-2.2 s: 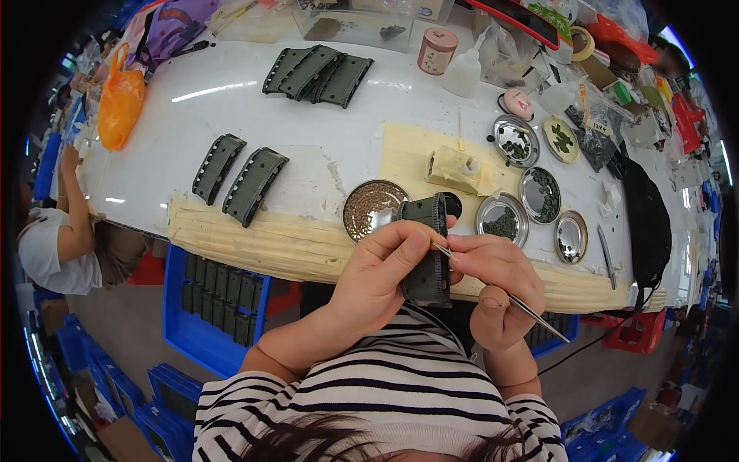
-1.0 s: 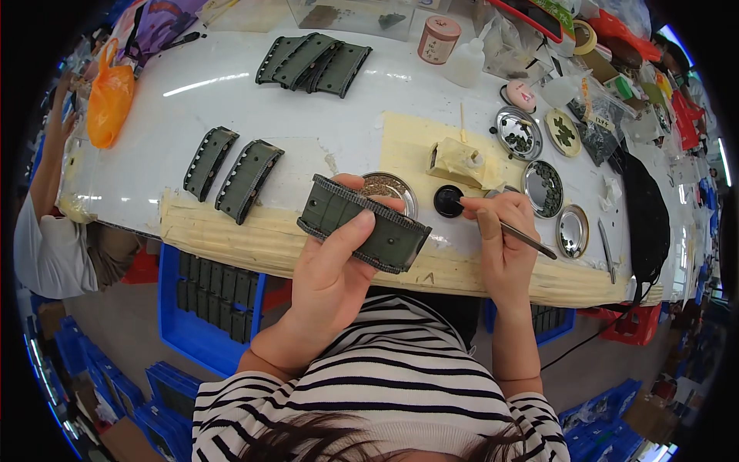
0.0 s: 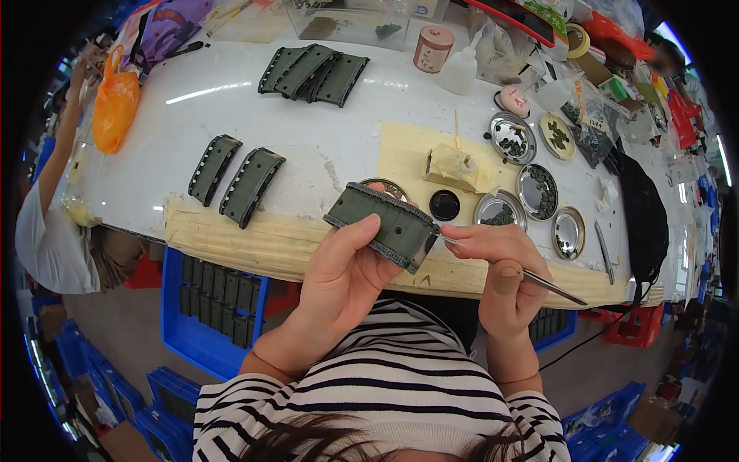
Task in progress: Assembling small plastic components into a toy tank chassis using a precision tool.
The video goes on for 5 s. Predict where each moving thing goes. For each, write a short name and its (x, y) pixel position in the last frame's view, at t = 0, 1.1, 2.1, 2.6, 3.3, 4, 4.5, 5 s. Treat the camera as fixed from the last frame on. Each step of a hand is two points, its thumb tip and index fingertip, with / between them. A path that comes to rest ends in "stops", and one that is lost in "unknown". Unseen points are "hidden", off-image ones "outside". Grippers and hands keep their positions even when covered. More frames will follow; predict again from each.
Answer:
dark green toy tank chassis: hidden (382, 228) (389, 234) (396, 231) (401, 218) (403, 219) (399, 219) (397, 218)
metal tweezers: (515, 270) (507, 274) (506, 299) (514, 305) (486, 326) (483, 318) (473, 322) (476, 322)
right hand: (490, 258)/(462, 244) (490, 269)/(456, 248) (468, 289)/(458, 267) (472, 319)/(469, 276) (432, 314)/(447, 272) (427, 306)/(441, 264) (415, 313)/(429, 270) (417, 311)/(433, 261)

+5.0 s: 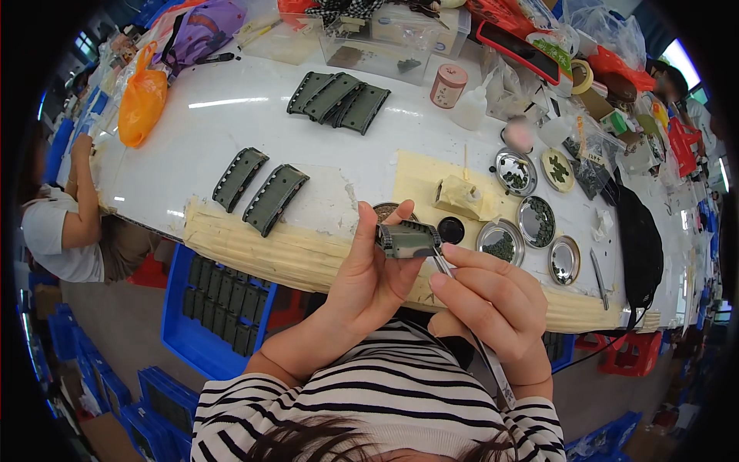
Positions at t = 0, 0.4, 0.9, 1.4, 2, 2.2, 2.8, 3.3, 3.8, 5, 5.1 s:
dark green toy tank chassis: (408, 239) (408, 239) (398, 213) (400, 229) (400, 233) (399, 233) (403, 236) (402, 243) (404, 243) (410, 217) (409, 211)
metal tweezers: (475, 328) (474, 326) (499, 334) (524, 298) (520, 299) (518, 299) (514, 306) (501, 331) (500, 330) (513, 337) (507, 338)
left hand: (347, 206)/(411, 206) (360, 208)/(411, 209) (350, 188)/(410, 201) (362, 206)/(381, 170) (380, 223)/(375, 169) (378, 223)/(374, 169) (378, 224)/(387, 171) (378, 244)/(394, 161) (381, 240)/(397, 163) (360, 190)/(420, 197) (360, 188)/(422, 199)
right hand: (424, 317)/(440, 274) (428, 309)/(439, 275) (441, 339)/(461, 285) (516, 309)/(484, 259) (500, 301)/(476, 262) (497, 300)/(475, 261) (483, 318)/(471, 271) (455, 347)/(466, 297) (457, 342)/(462, 296) (468, 367)/(473, 301) (460, 367)/(467, 298)

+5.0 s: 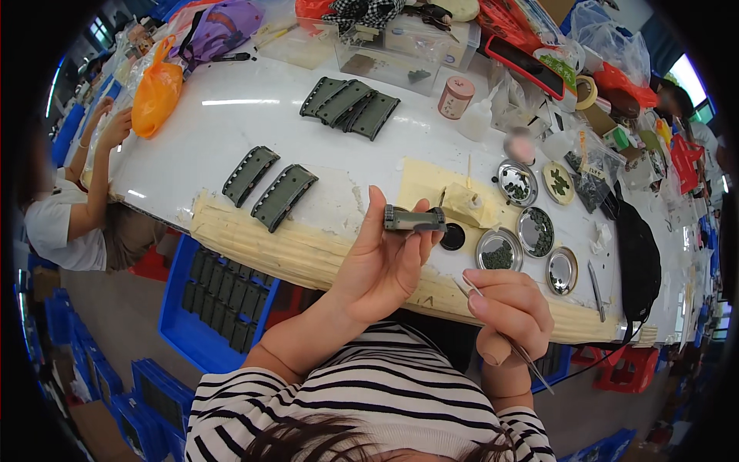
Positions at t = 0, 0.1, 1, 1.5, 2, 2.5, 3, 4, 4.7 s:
dark green toy tank chassis: (413, 219) (414, 214) (410, 231) (407, 233) (405, 231) (405, 207) (400, 213) (339, 204) (397, 235)
metal tweezers: (508, 335) (502, 335) (480, 314) (482, 314) (476, 312) (487, 328) (495, 317) (437, 246) (440, 305)
left hand: (368, 192)/(425, 201) (367, 190)/(426, 202) (361, 202)/(399, 201) (355, 203)/(398, 205) (361, 199)/(396, 201) (364, 182)/(421, 196) (342, 183)/(398, 177) (331, 196)/(326, 159) (405, 231)/(417, 242)
right hand: (464, 363)/(471, 299) (457, 363)/(465, 296) (435, 302)/(452, 268) (435, 303)/(452, 268) (432, 298)/(448, 269) (432, 332)/(449, 286) (449, 318)/(461, 277) (406, 244)/(406, 233) (406, 294)/(413, 257)

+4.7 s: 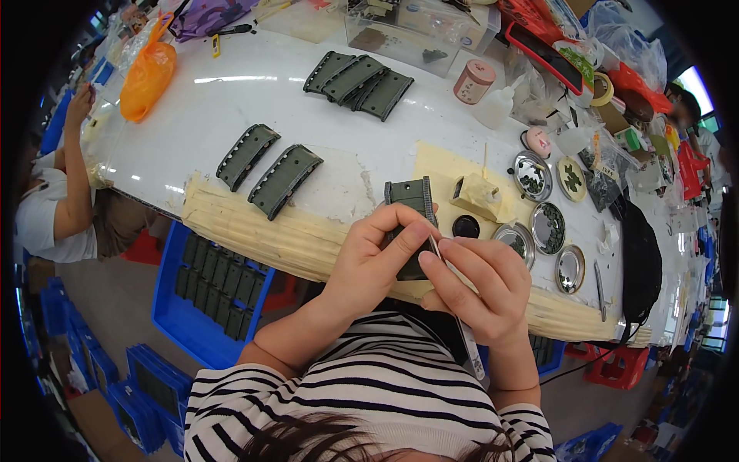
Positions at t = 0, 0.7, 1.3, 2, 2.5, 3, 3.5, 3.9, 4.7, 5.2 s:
dark green toy tank chassis: (411, 228) (421, 234) (421, 233) (401, 218) (390, 225) (390, 223) (399, 223) (408, 227) (412, 228) (420, 229)
metal tweezers: (457, 307) (508, 285) (504, 288) (523, 262) (509, 257) (509, 258) (531, 304) (514, 301) (510, 305) (503, 321)
left hand: (422, 225)/(432, 236) (421, 228)/(445, 235) (422, 228)/(445, 233) (405, 226)/(395, 169) (389, 218)/(394, 188) (377, 210)/(389, 188) (386, 210)/(403, 191) (395, 217)/(412, 196) (398, 219)/(415, 197) (401, 215)/(426, 191)
right hand: (420, 294)/(432, 256) (475, 273)/(466, 247) (464, 276)/(462, 248) (503, 243)/(493, 237) (488, 240)/(484, 231) (486, 241)/(484, 232) (514, 290)/(497, 267) (506, 293)/(467, 271) (491, 296)/(464, 273) (476, 321)/(464, 285)

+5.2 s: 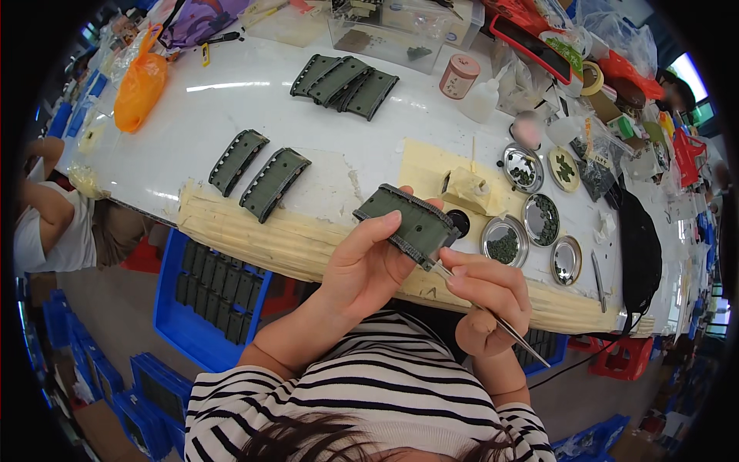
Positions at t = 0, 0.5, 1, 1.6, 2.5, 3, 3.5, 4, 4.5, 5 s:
dark green toy tank chassis: (408, 225) (419, 228) (415, 225) (413, 225) (412, 225) (423, 219) (417, 209) (423, 213) (415, 226) (410, 226)
metal tweezers: (492, 314) (484, 354) (471, 336) (469, 336) (471, 332) (507, 339) (498, 339) (495, 337) (468, 323) (468, 321)
left hand: (387, 212)/(413, 188) (398, 211)/(419, 158) (397, 218)/(406, 147) (393, 219)/(400, 145) (394, 217)/(404, 150) (361, 186)/(429, 181) (363, 183)/(436, 201) (367, 187)/(432, 204) (373, 200)/(410, 203) (375, 200)/(406, 199)
right hand: (464, 315)/(451, 279) (434, 358)/(448, 321) (425, 347)/(442, 300) (429, 342)/(439, 299) (427, 333)/(436, 297) (484, 371)/(483, 305) (459, 367)/(467, 300) (465, 359)/(465, 298) (425, 316)/(441, 288) (427, 310)/(440, 285)

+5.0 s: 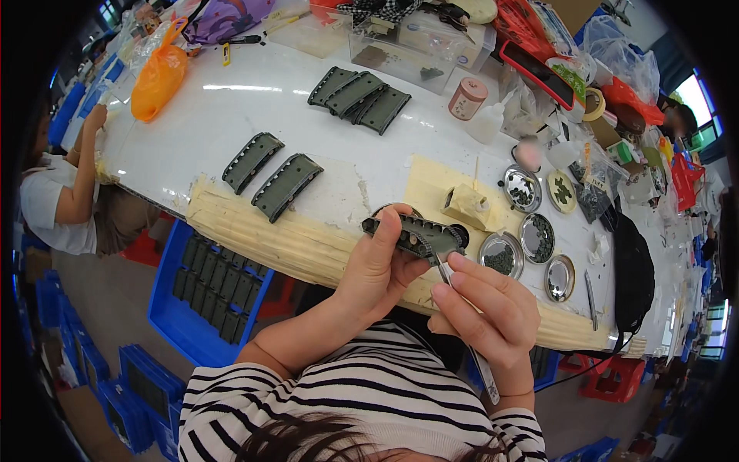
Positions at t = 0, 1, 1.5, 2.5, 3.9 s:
dark green toy tank chassis: (415, 236) (426, 227) (425, 222) (439, 321) (436, 280)
metal tweezers: (465, 323) (493, 347) (515, 330) (543, 301) (535, 324)
left hand: (384, 208)/(411, 210) (372, 194)/(431, 217) (379, 192)/(439, 215) (438, 336)/(459, 323) (439, 292)/(449, 261)
right hand: (427, 313)/(441, 288) (441, 346)/(465, 313) (493, 353)/(488, 299) (537, 311)/(521, 285) (511, 269)/(513, 256)

